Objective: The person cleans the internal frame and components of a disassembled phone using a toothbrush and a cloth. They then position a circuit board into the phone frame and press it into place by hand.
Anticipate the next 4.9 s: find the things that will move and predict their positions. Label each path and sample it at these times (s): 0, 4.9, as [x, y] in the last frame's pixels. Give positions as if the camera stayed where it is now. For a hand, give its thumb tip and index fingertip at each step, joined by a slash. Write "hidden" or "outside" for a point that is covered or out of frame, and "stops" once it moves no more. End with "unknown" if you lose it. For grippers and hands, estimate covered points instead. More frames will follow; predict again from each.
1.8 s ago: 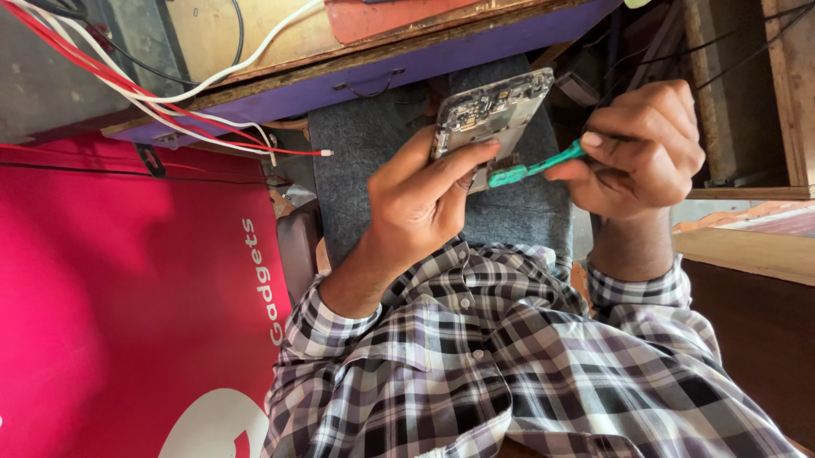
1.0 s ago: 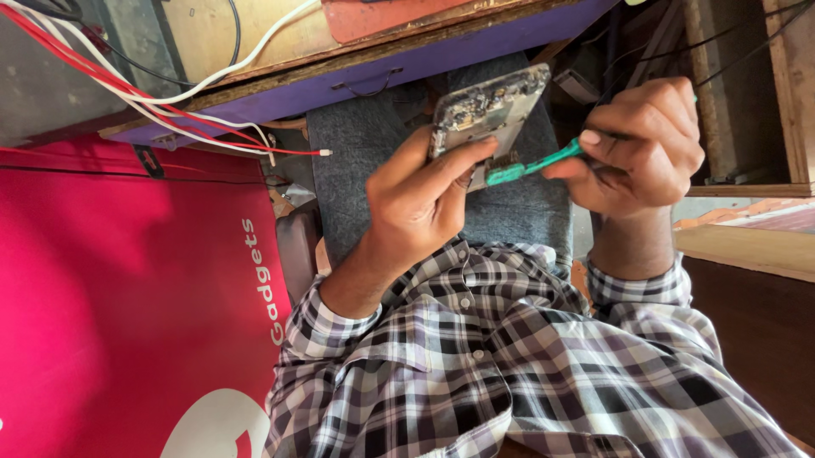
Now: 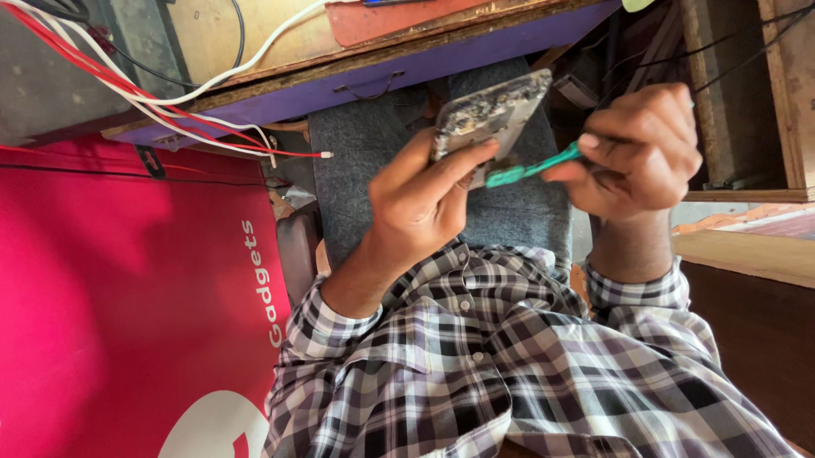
disassembled phone frame: [489, 122] [263, 104]
phone circuit board: [492, 103] [231, 34]
left hand: [476, 163]/[495, 142] [216, 107]/[183, 19]

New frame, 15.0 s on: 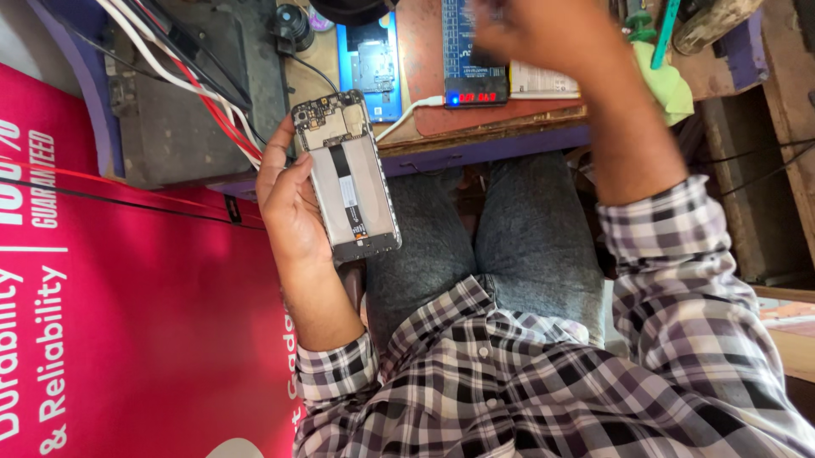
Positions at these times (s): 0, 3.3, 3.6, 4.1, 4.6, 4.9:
disassembled phone frame: [346, 177] [353, 183] [349, 186] [366, 187] [399, 159] [469, 140]
phone circuit board: [331, 122] [342, 134] [336, 138] [354, 140] [389, 108] [467, 87]
left hand: [302, 160]/[297, 109] [314, 164]/[310, 123] [310, 172]/[305, 131] [328, 170]/[321, 130] [377, 137]/[364, 102] [448, 121]/[449, 97]

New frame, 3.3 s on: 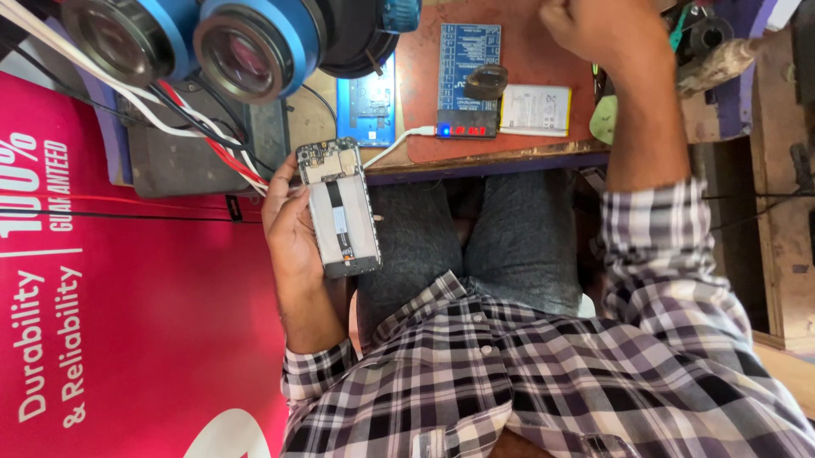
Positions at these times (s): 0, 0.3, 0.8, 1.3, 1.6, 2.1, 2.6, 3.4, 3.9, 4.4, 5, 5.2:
disassembled phone frame: [339, 209] [335, 212] [350, 213] [379, 193] [443, 180] [472, 183] [473, 186] [476, 183] [473, 182] [475, 183] [485, 191] [494, 201]
teal toothbrush: [679, 28] [679, 28] [679, 28] [679, 28] [679, 28] [679, 28] [653, 72] [690, 114] [645, 65] [646, 69] [648, 76] [648, 76]
black tweezers: hidden hidden hidden hidden hidden hidden hidden hidden hidden hidden [712, 116] [658, 133]
phone circuit board: [330, 163] [323, 167] [340, 169] [372, 146] [443, 132] [476, 140] [470, 140] [477, 140] [474, 138] [477, 140] [489, 149] [503, 161]
left hand: [302, 191]/[300, 151] [298, 199]/[295, 159] [315, 198]/[311, 157] [360, 173]/[350, 138] [425, 163]/[428, 139] [472, 169]/[467, 145] [466, 160]/[473, 140] [472, 168]/[477, 143] [468, 163]/[478, 137] [470, 169]/[477, 141] [479, 175]/[488, 147] [491, 187]/[501, 159]

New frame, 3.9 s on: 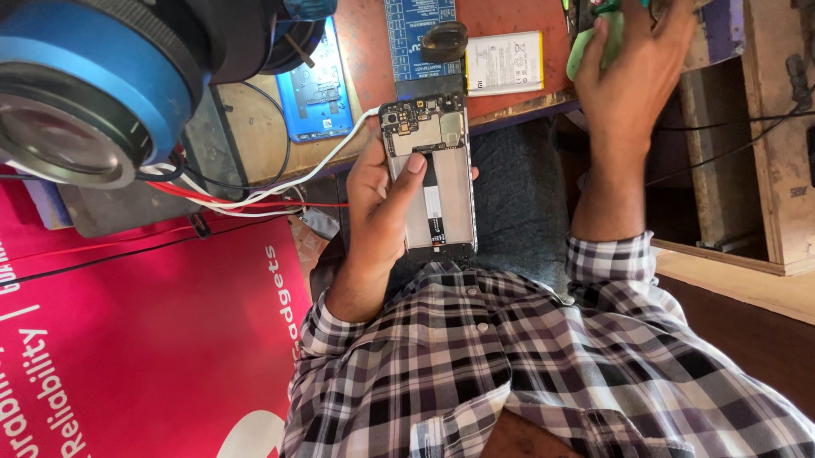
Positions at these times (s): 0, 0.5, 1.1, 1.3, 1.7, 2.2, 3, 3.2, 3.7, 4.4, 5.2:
disassembled phone frame: [429, 178] [432, 177] [445, 185] [456, 196] [465, 206] [471, 214] [454, 196] [454, 186] [451, 176] [446, 174] [471, 189]
teal toothbrush: [624, 5] [624, 17] [623, 35] stops
black tweezers: hidden hidden [702, 71] [637, 104] [605, 99] [575, 90] [531, 146] [567, 105] [499, 227] [553, 164] [571, 161]
phone circuit board: [424, 126] [429, 127] [444, 136] [461, 148] [474, 157] [482, 166] [464, 147] [494, 111] [460, 155] [464, 165] [478, 166]
left hand: [420, 159]/[431, 122] [424, 164]/[430, 126] [435, 170]/[443, 132] [450, 182]/[460, 145] [460, 187]/[470, 147] [464, 194]/[477, 149] [463, 179]/[430, 125] [460, 182]/[410, 120] [447, 185]/[457, 158] [433, 163]/[453, 157] [444, 160]/[470, 170]
right hand: [614, 29]/outside outside [652, 79]/[647, 59] [620, 126]/[611, 100] [575, 128]/[567, 97] [572, 108]/[557, 98] [495, 154]/[513, 139] [521, 126]/[534, 119] [485, 160]/[494, 163] [505, 154]/[509, 144] [515, 151]/[526, 150]

